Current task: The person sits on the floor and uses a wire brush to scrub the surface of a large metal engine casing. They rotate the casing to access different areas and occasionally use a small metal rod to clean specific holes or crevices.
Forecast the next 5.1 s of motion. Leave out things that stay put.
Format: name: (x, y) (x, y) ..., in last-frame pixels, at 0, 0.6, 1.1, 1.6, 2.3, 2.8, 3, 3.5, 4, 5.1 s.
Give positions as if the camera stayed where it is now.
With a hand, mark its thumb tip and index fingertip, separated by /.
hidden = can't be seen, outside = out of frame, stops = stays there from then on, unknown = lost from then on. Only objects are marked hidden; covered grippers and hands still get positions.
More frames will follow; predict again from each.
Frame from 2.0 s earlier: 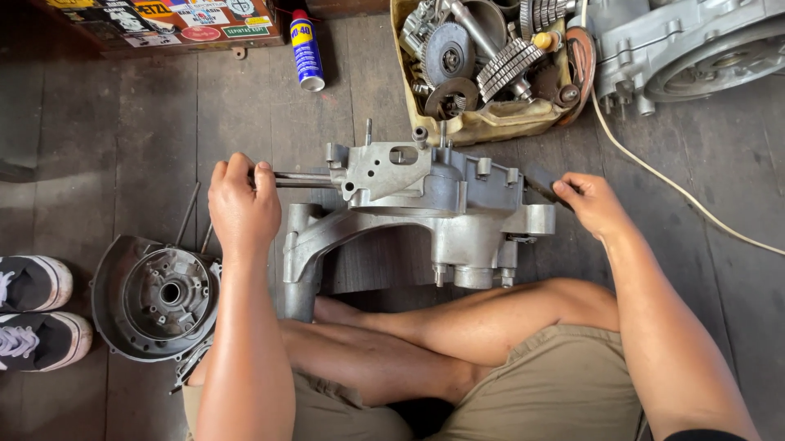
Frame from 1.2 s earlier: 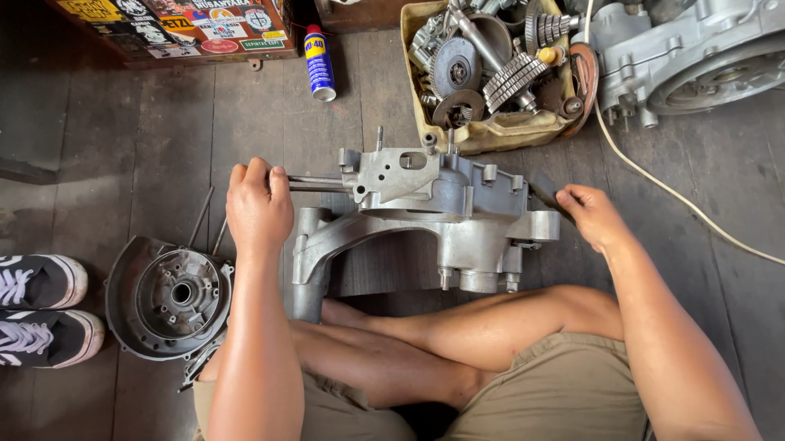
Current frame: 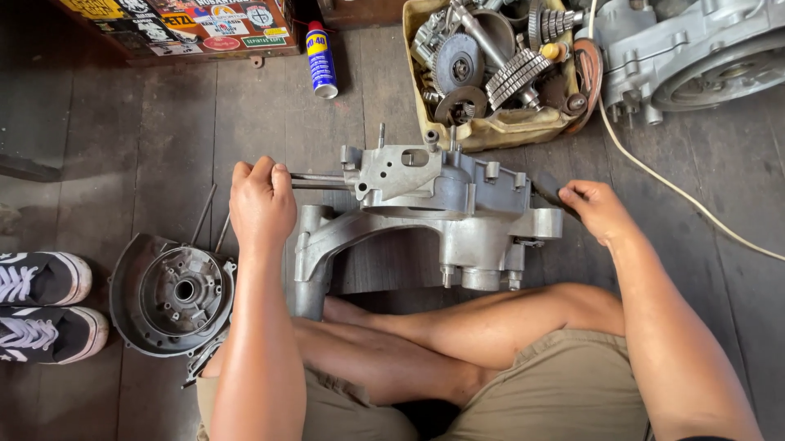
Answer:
wire brush: (559, 201) (565, 196) (561, 202) (557, 203) (561, 218) (562, 213) (562, 204) stops

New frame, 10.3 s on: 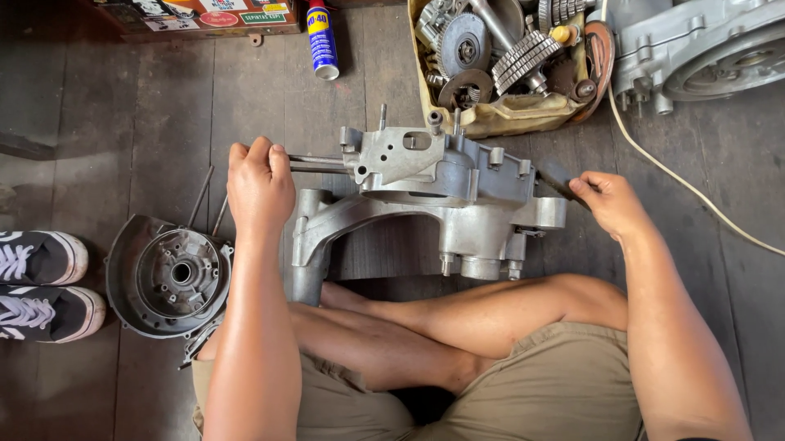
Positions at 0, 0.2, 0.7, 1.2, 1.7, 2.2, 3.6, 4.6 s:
wire brush: (569, 190) (565, 194) (569, 188) (568, 191) (568, 190) (574, 193) (576, 194) (587, 194)

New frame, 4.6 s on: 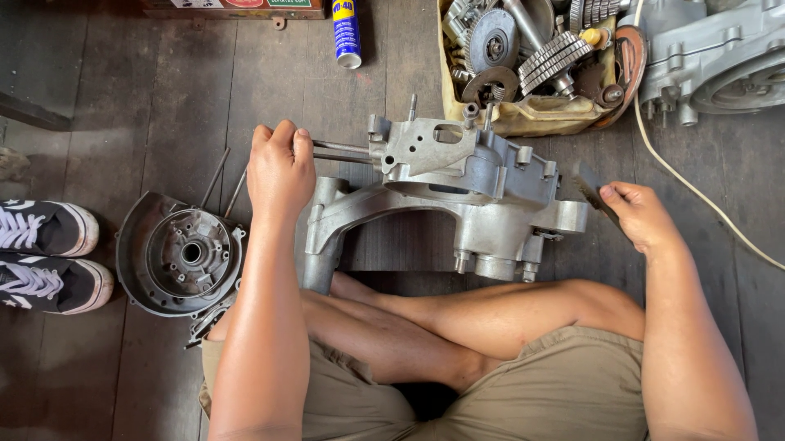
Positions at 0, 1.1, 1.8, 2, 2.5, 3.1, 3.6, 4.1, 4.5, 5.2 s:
wire brush: (601, 200) (590, 201) (601, 186) (591, 203) (584, 206) (587, 199) (590, 194) (587, 199) (588, 192) (590, 190)
right hand: (604, 190)/(598, 193) (591, 197)/(589, 209) (607, 184)/(610, 204) (594, 201)/(593, 211) (588, 198)/(575, 206) (588, 202)/(578, 205) (586, 185)/(585, 206) (590, 193)/(585, 212) (589, 182)/(587, 204) (593, 184)/(590, 197)

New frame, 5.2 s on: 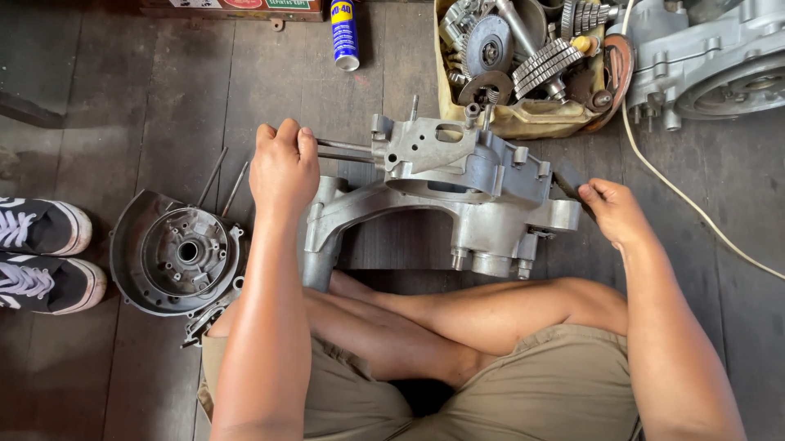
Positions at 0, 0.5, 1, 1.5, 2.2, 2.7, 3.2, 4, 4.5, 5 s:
wire brush: (579, 194) (580, 202) (577, 198) (592, 174) (625, 170) (591, 215) (512, 261) (519, 254) (514, 258) (503, 262)
right hand: (581, 188)/(579, 200) (582, 202)/(587, 217) (576, 194)/(580, 215) (596, 171)/(590, 196) (622, 166)/(625, 158) (582, 224)/(632, 180) (503, 261)/(526, 220) (510, 250)/(544, 215) (504, 252)/(536, 214) (493, 259)/(524, 221)

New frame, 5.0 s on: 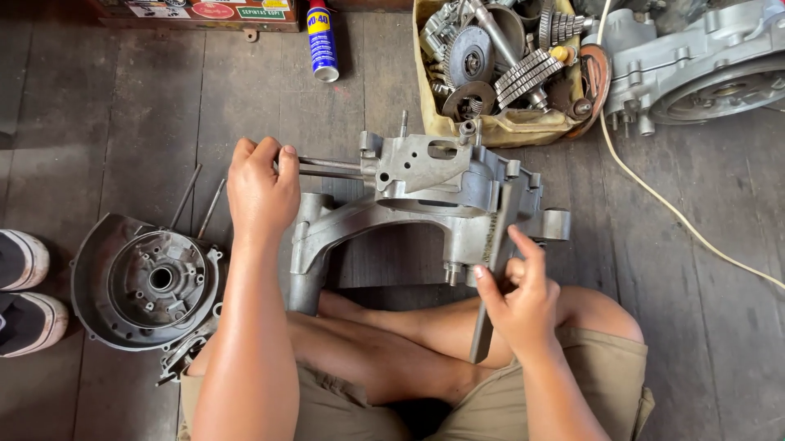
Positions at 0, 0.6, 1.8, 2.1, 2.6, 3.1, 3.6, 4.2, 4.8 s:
wire brush: (493, 269) (494, 271) (509, 254) (503, 263) (420, 269) (340, 225) (340, 226) (344, 226) (349, 222)
left hand: (291, 152)/(283, 173) (290, 151)/(282, 173) (290, 154)/(287, 171) (287, 151)/(289, 147) (406, 245)/(405, 243) (345, 177)/(328, 180) (355, 177)/(334, 169) (360, 176)/(337, 171) (360, 178)/(340, 173)
right hand: (483, 267)/(511, 228) (482, 268)/(509, 230) (500, 251)/(529, 215) (497, 262)/(525, 223) (416, 286)/(441, 254) (483, 126)/(501, 133) (510, 131)/(495, 115) (519, 151)/(490, 107) (499, 118)/(524, 115)

